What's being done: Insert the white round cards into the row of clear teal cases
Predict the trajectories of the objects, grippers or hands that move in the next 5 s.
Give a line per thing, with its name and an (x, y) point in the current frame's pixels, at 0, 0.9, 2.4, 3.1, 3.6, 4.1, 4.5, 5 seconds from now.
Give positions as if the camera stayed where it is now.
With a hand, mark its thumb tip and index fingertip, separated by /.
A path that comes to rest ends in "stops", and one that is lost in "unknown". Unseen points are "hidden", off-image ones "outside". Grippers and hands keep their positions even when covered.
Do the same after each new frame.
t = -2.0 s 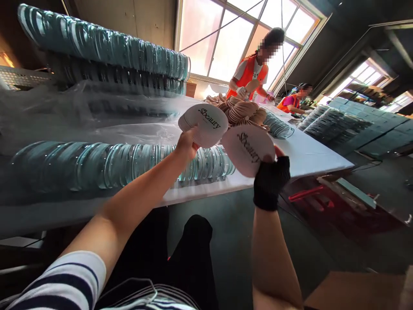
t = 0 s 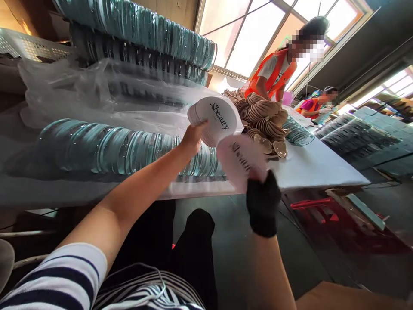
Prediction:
stack of white round cards: (214, 121) (209, 125) (188, 119) (186, 118) (189, 117) (182, 120) (167, 112) (164, 115)
white round card: (241, 161) (205, 164) hidden hidden hidden hidden hidden hidden
white round card: hidden hidden hidden hidden hidden (227, 124) (180, 163) (176, 154)
left hand: (212, 123)/(211, 118) (203, 122)/(202, 116) (182, 116)/(180, 109) (178, 114)/(177, 110) (185, 117)/(184, 114) (179, 116)/(178, 111) (161, 109)/(160, 102) (158, 111)/(159, 106)
right hand: (251, 171)/(254, 172) (206, 165)/(205, 171) (198, 164)/(199, 165) (193, 161)/(194, 164) (206, 148)/(207, 144) (223, 146)/(231, 140) (182, 176)/(184, 165) (177, 158)/(180, 161)

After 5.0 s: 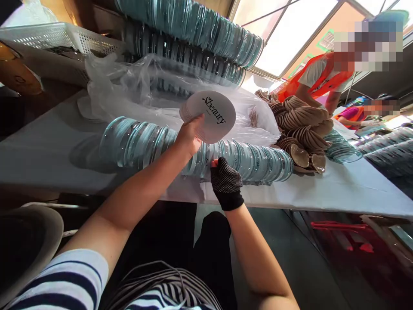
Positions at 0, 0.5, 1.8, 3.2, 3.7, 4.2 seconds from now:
stack of white round cards: (208, 116) (225, 122) (214, 114) hidden (221, 126) (186, 105)
left hand: (205, 112)/(203, 106) (224, 119)/(220, 117) (211, 115)/(207, 111) unknown
right hand: (214, 162)/(215, 165) (241, 158)/(236, 158) unknown

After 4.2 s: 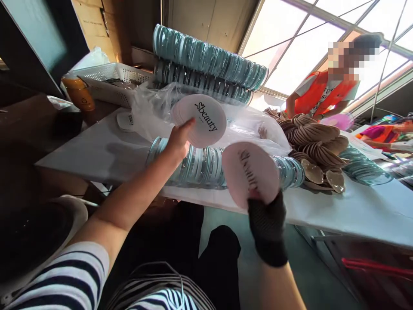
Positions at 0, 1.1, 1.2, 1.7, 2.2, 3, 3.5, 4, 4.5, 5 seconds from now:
stack of white round cards: (200, 121) (195, 126) (191, 126) (193, 124) (201, 126) (180, 121) (176, 120) (175, 118) (177, 119) (120, 140)
white round card: (250, 175) (200, 161) (199, 158) (199, 161) hidden hidden hidden hidden hidden hidden
white round card: hidden hidden hidden hidden hidden (188, 168) (185, 157) hidden hidden hidden
white round card: hidden hidden hidden hidden hidden hidden hidden hidden (188, 118) (213, 155)
left hand: (199, 119)/(196, 113) (191, 124)/(190, 118) (190, 123)/(190, 119) (187, 121)/(189, 116) (197, 126)/(197, 124) (177, 116)/(180, 112) (173, 114)/(177, 110) (168, 109)/(173, 107) (179, 118)/(178, 109) (119, 131)/(104, 118)
right hand: (252, 187)/(258, 178) (204, 166)/(204, 167) (205, 165)/(204, 167) (200, 168)/(199, 171) (224, 145)/(229, 134) (187, 182)/(192, 169) (188, 165)/(189, 165) (180, 168)/(178, 161) (199, 136)/(211, 118) (225, 162)/(234, 153)

